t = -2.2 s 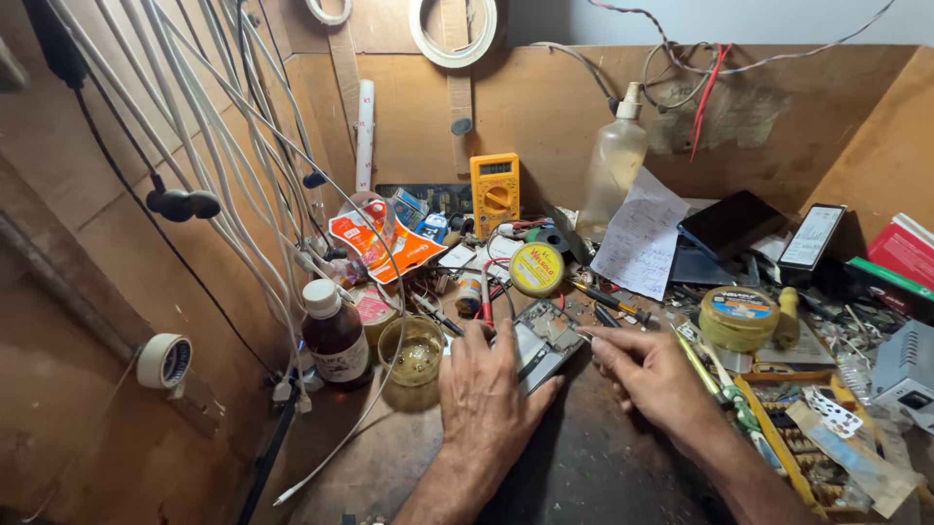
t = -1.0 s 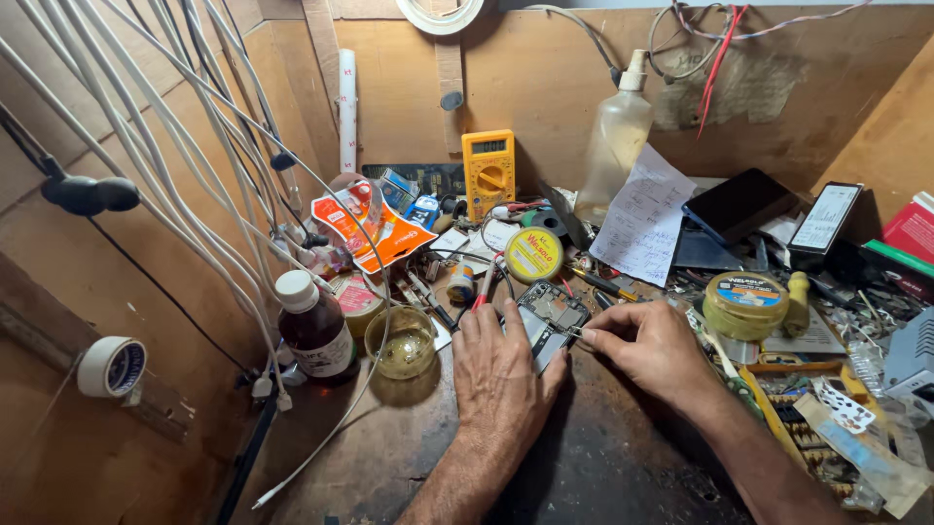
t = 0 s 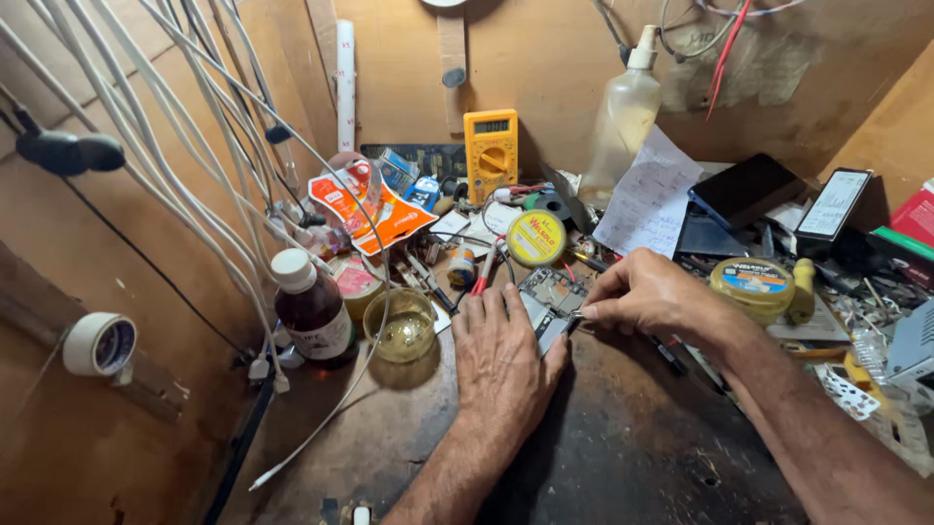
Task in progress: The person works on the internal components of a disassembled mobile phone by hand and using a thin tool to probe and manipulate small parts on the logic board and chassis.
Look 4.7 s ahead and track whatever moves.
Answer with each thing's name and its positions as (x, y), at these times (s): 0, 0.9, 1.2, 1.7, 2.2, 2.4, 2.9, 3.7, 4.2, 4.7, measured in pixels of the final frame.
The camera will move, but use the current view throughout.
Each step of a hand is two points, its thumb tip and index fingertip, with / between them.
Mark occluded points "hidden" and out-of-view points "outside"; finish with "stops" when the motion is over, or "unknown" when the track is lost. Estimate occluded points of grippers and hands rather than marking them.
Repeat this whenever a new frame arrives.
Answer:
left hand: (561, 344)/(504, 285) (565, 344)/(505, 286) (555, 345)/(511, 273) (557, 345)/(510, 265) (558, 346)/(505, 265) (554, 344)/(511, 272) (556, 345)/(513, 278) (554, 346)/(514, 280) (552, 348)/(517, 287) (555, 346)/(506, 273)

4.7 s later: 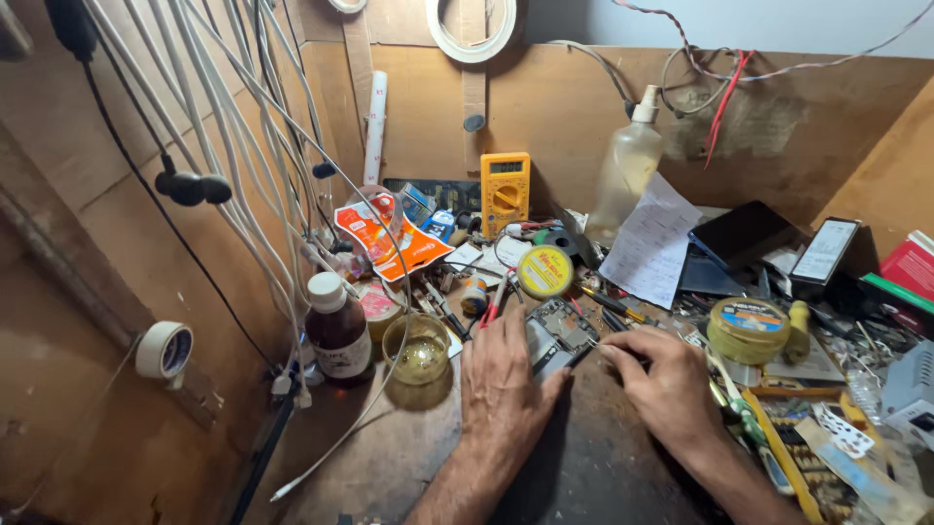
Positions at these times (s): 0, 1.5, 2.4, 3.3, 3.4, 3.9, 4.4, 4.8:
disassembled smartphone: (549, 346) (553, 391) stops
thin metal tweezers: (595, 344) (594, 342) (579, 350) (574, 354) (576, 354) (589, 347) (593, 342) (596, 338)
left hand: (562, 374)/(518, 304) (537, 369)/(519, 307) (535, 366)/(517, 310) (533, 369)/(515, 313) (533, 371)/(516, 313) (532, 362)/(516, 304) stops
right hand: (607, 349)/(608, 341) (604, 349)/(599, 351) (585, 360)/(595, 359) (583, 364)/(586, 359) (583, 368)/(590, 363) (596, 360)/(601, 356) (598, 350)/(606, 351) (600, 343)/(604, 351)

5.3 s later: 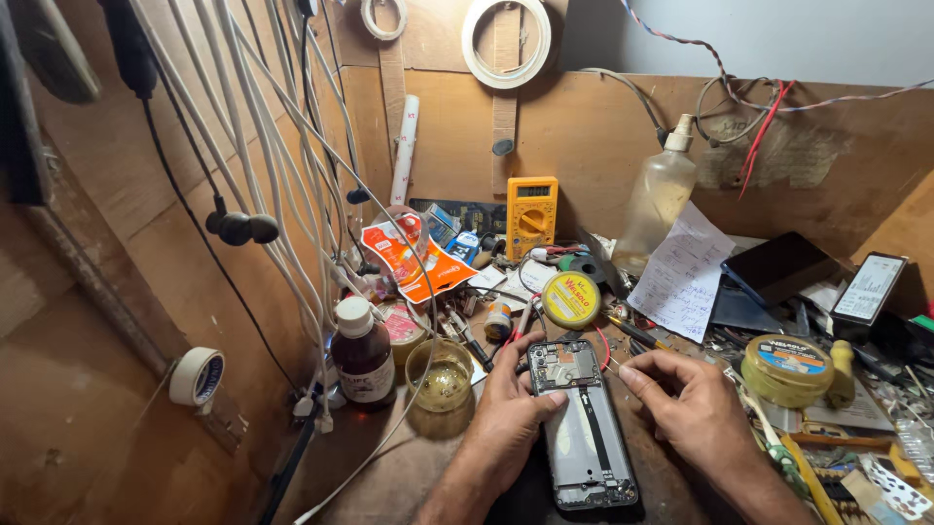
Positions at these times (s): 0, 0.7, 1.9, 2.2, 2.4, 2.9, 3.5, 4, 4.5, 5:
thin metal tweezers: (616, 366) (585, 386) (567, 398) (568, 397) (569, 395) (571, 394) (572, 395) (570, 396) (577, 384) (565, 403)
left hand: (563, 398)/(544, 336) (553, 414)/(546, 339) stops
right hand: (623, 372)/(627, 377) (596, 394)/(599, 385) (575, 407)/(579, 402) (573, 406)/(577, 401) (576, 408)/(576, 397) (574, 404)/(583, 396) (578, 405)/(583, 395) (577, 404)/(584, 401) (585, 390)/(590, 385) (573, 413)/(576, 403)

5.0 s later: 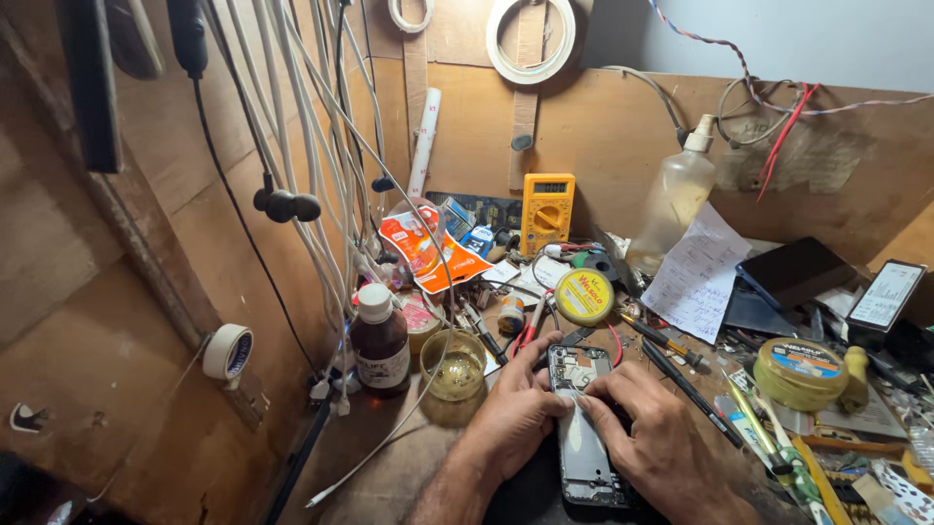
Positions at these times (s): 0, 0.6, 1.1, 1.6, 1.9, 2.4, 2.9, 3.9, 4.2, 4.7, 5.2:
thin metal tweezers: (578, 395) (577, 395) (576, 394) (585, 388) (598, 377) (627, 359) (627, 359) (638, 356) (632, 357) (634, 370) (644, 375)
left hand: (567, 406)/(561, 334) (565, 408)/(562, 336) (567, 407)/(561, 336) (566, 409)/(564, 339) (567, 407)/(562, 338) (565, 407)/(564, 335) (567, 406)/(565, 336) (568, 401)/(574, 342) (569, 398)/(572, 338) (569, 400)/(577, 345) (570, 399)/(580, 344)
right hand: (586, 405)/(589, 395) (584, 401)/(589, 396) (582, 401)/(589, 397) (593, 395)/(599, 390) (607, 384)/(614, 381) (628, 372)/(637, 373) (629, 373)/(638, 379) (637, 370)/(638, 373) (637, 373)/(635, 378) (622, 383)/(617, 385) (625, 386)/(617, 382)

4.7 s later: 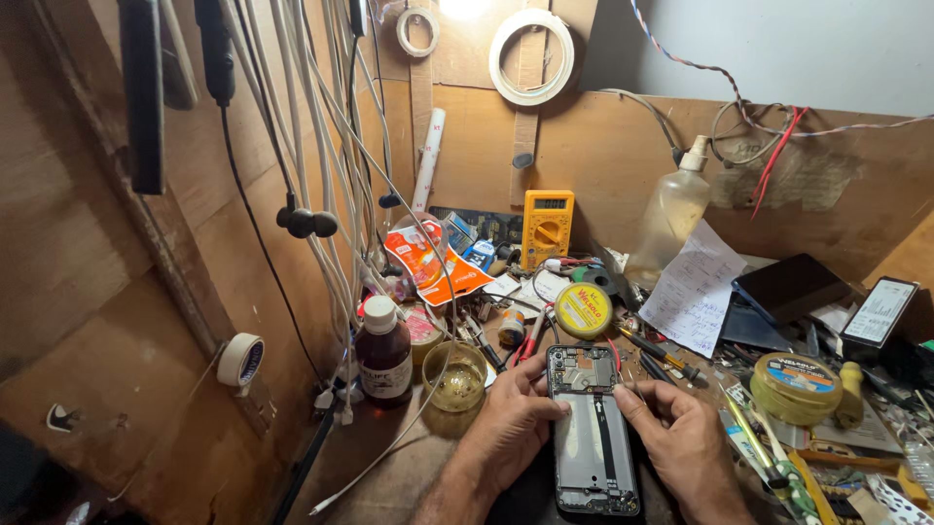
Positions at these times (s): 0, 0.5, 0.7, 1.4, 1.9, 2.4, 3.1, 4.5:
disassembled smartphone: (591, 429) (591, 429) (593, 428) (593, 429) (595, 429) (609, 375) stops
thin metal tweezers: (633, 382) (643, 387) (644, 388) (643, 386) (641, 383) (699, 392) (698, 397) (704, 405)
left hand: (569, 410)/(576, 356) (570, 409)/(580, 355) (569, 411)/(581, 356) (570, 410)/(581, 357) (572, 409)/(584, 358) (537, 350)/(570, 334) (575, 389)/(579, 356) (577, 392)/(581, 357)
right hand: (622, 394)/(616, 396) (624, 398)/(617, 394) (625, 397)/(618, 393) (626, 397)/(619, 392) (626, 394)/(616, 399) (664, 376)/(674, 382) (655, 382)/(660, 384) (661, 383)/(661, 390)

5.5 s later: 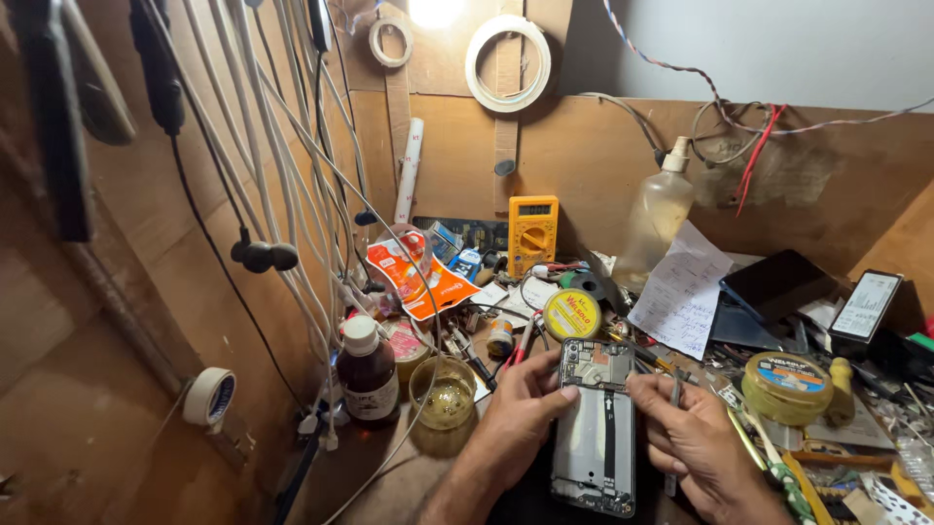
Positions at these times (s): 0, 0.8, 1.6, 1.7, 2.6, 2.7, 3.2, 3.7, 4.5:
disassembled smartphone: (594, 426) (591, 411) (591, 406) (591, 411) (587, 442) (587, 450) (590, 459) stops
thin metal tweezers: (676, 394) (665, 374) (667, 391) (667, 387) (649, 417) (630, 400) (597, 429) (594, 434) (587, 433)
left hand: (578, 392)/(582, 355) (565, 382)/(559, 348) (569, 385)/(558, 345) (567, 383)/(561, 349) (569, 421)/(562, 357) (568, 429)/(561, 364) (572, 435)/(562, 369) (573, 436)/(567, 374) (573, 438)/(575, 380)
right hand: (639, 385)/(628, 393) (634, 369)/(624, 374) (626, 383)/(626, 386) (626, 382)/(623, 384) (647, 394)/(623, 381) (634, 421)/(621, 395) (607, 450)/(607, 430) (605, 450)/(603, 433) (596, 447)/(596, 432)

